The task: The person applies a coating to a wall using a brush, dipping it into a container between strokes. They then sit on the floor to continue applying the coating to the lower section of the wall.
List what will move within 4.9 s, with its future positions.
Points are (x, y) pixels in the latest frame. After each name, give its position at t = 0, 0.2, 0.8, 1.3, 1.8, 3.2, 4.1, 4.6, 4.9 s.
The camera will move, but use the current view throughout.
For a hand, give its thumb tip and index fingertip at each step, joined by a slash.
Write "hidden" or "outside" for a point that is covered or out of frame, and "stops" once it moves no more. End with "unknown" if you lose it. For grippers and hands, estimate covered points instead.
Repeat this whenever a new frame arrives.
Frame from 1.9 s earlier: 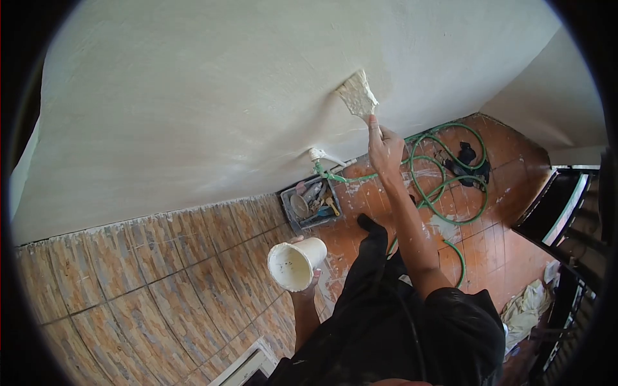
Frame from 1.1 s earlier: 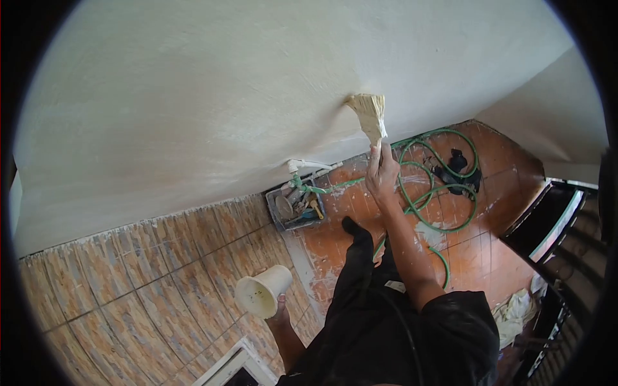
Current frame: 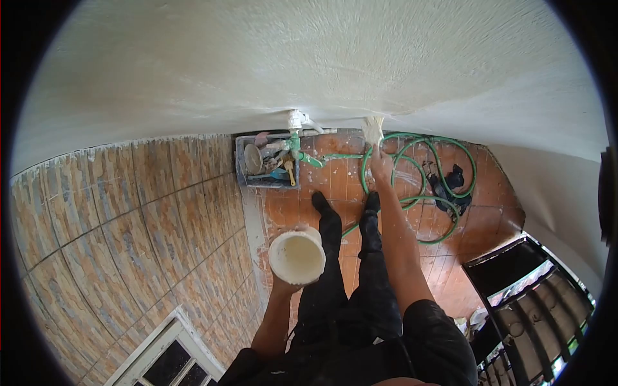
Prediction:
wide paint brush: (373, 132) (388, 125) (451, 98) (370, 128) (478, 129) (406, 128) hidden (402, 122) (390, 137)
white plastic paint container: (297, 257) (293, 261) (301, 257) (304, 259) (310, 253) (303, 242) (294, 298) (282, 250) (274, 250)
left hand: (323, 279)/(295, 232) (320, 281)/(292, 236) (323, 278)/(300, 234) (327, 281)/(305, 237) (319, 276)/(310, 225) (329, 251)/(294, 213) (341, 312)/(289, 251) (316, 260)/(279, 225) (304, 262)/(264, 226)
right hand: (379, 142)/(377, 151) (391, 138)/(382, 153) (443, 135)/(427, 156) (373, 135)/(370, 148) (461, 145)/(438, 157) (413, 146)/(415, 155) unknown

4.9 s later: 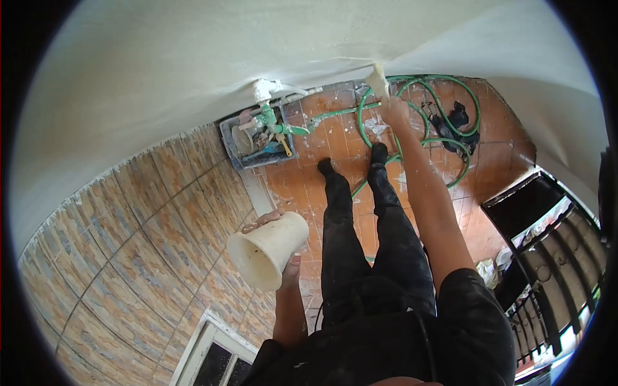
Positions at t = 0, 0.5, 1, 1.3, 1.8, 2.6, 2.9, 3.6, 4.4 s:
wide paint brush: (380, 83) (377, 56) (376, 69) (358, 47) (376, 73) (397, 72) (408, 52) (403, 45) (458, 68)
white plastic paint container: (267, 250) (263, 278) (287, 272) (281, 272) (299, 274) (328, 238) (342, 248) (349, 273) (303, 265)
left hand: (303, 257)/(251, 224) (297, 285)/(239, 248) (317, 280)/(265, 241) (308, 282)/(257, 238) (328, 285)/(274, 240) (358, 259)/(299, 202) (373, 280)/(312, 210) (386, 302)/(326, 238) (331, 298)/(277, 236)
right hand: (382, 94)/(385, 103) (393, 92)/(390, 93) (384, 83)/(382, 98) (386, 85)/(383, 94) (382, 81)/(382, 98) (404, 97)/(402, 110) (420, 96)/(425, 90) (408, 75)/(403, 79) (451, 97)/(427, 112)

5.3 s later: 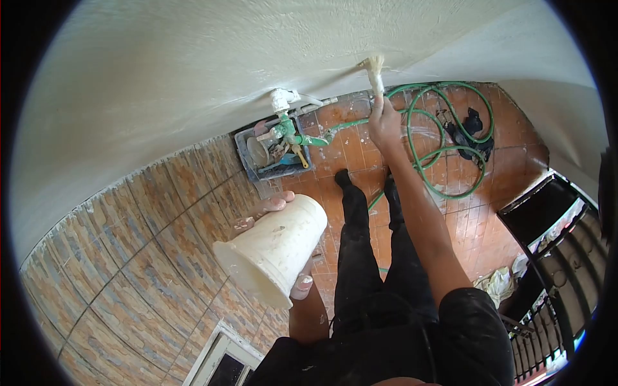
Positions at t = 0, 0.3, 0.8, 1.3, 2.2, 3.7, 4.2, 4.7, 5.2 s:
wide paint brush: (375, 77) (367, 88) (376, 103) (388, 89) (396, 83) (393, 70) (398, 89) (365, 95) (385, 81)
white plastic paint container: (272, 250) (272, 249) (331, 243) (367, 170) (352, 141) (351, 139) (356, 134) (351, 131) (350, 136)
left hand: (305, 289)/(245, 217) (304, 289)/(246, 221) (361, 279)/(308, 210) (389, 175)/(369, 153) (366, 146)/(351, 133) (362, 142)/(347, 133) (368, 141)/(350, 129) (363, 136)/(344, 126) (361, 141)/(344, 131)
right hand: (376, 100)/(375, 105) (370, 101)/(372, 116) (389, 99)/(389, 113) (392, 101)/(388, 113) (397, 98)/(392, 109) (393, 90)/(391, 94) (403, 101)/(398, 109) (374, 96)/(373, 109) (394, 92)/(383, 96)

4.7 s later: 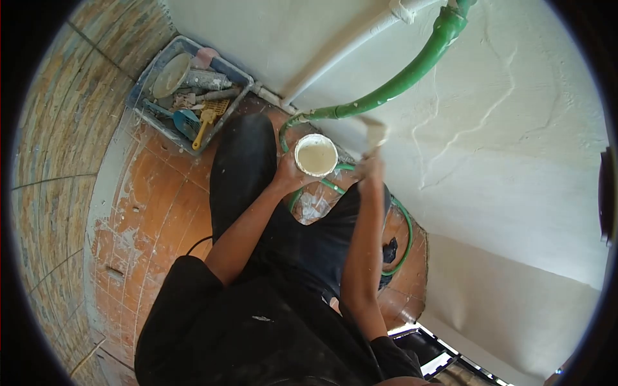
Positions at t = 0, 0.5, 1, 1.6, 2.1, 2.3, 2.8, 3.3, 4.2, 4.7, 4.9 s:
wide paint brush: (374, 136) (558, 132) (402, 123) (457, 98) (434, 128) (527, 132) (393, 137) (425, 137) (422, 145) (434, 126) (415, 127)
white plastic paint container: (316, 155) (315, 158) (314, 157) (316, 159) (314, 156) (310, 157) (341, 131) (335, 131) (329, 130) stops
left hand: (324, 175)/(314, 142) (323, 177)/(314, 145) (322, 177)/(312, 145) (323, 179)/(314, 147) (321, 173)/(312, 140) (320, 178)/(312, 144) (343, 154)/(341, 124) (338, 149)/(335, 126) (334, 151)/(331, 123) (334, 149)/(331, 121) (332, 157)/(332, 134)
right hand: (379, 146)/(364, 158) (531, 150)/(507, 142) (398, 136)/(385, 147) (447, 125)/(427, 141) (440, 148)/(418, 154) (502, 159)/(471, 161) (396, 154)/(378, 165) (411, 158)/(400, 166) (416, 162)/(396, 173) (423, 144)/(403, 150) (419, 145)/(397, 154)

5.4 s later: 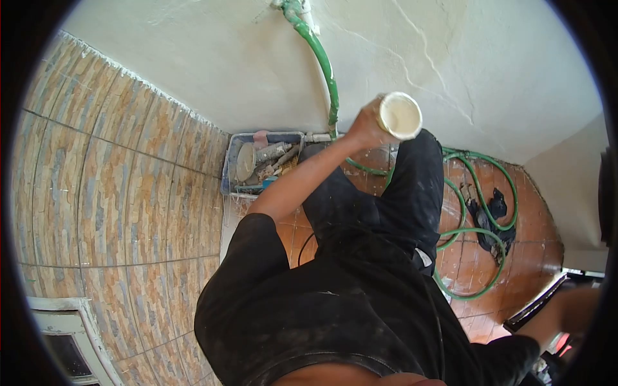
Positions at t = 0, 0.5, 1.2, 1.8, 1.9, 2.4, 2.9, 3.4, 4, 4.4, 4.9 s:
wide paint brush: (447, 138) (476, 186) (415, 143) (421, 116) (414, 136) (433, 101) (469, 63) (443, 63) (437, 124) (428, 119) (446, 79)
white plastic paint container: (399, 116) (408, 150) (346, 163) (345, 160) (345, 160) (350, 158) (349, 159) stops
left hand: (408, 141)/(398, 103) (412, 166)/(404, 132) (358, 172)/(347, 154) (357, 170)/(343, 152) (358, 170)/(344, 152) (360, 169)/(347, 150) (359, 169)/(345, 150) stops

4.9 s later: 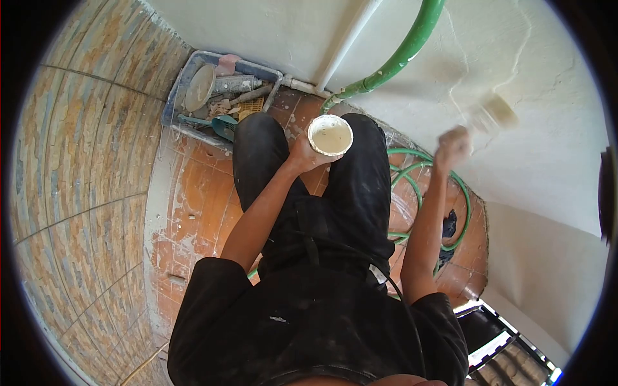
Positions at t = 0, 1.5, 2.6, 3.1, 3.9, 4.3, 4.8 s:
wide paint brush: (489, 117) (458, 121) (426, 124) (421, 125) (435, 122) (569, 137) (417, 127)
left hand: (339, 156)/(330, 123) (339, 164)/(335, 134) (332, 160)/(327, 132) (336, 157)/(334, 132) (339, 160)/(335, 132) (340, 157)/(338, 134) (332, 155)/(331, 133)
right hand: (455, 131)/(442, 135) (451, 147)/(442, 145) (421, 137)/(408, 145) (421, 134)/(408, 145) (438, 128)/(428, 139) (551, 145)/(531, 156) (414, 144)/(401, 153)

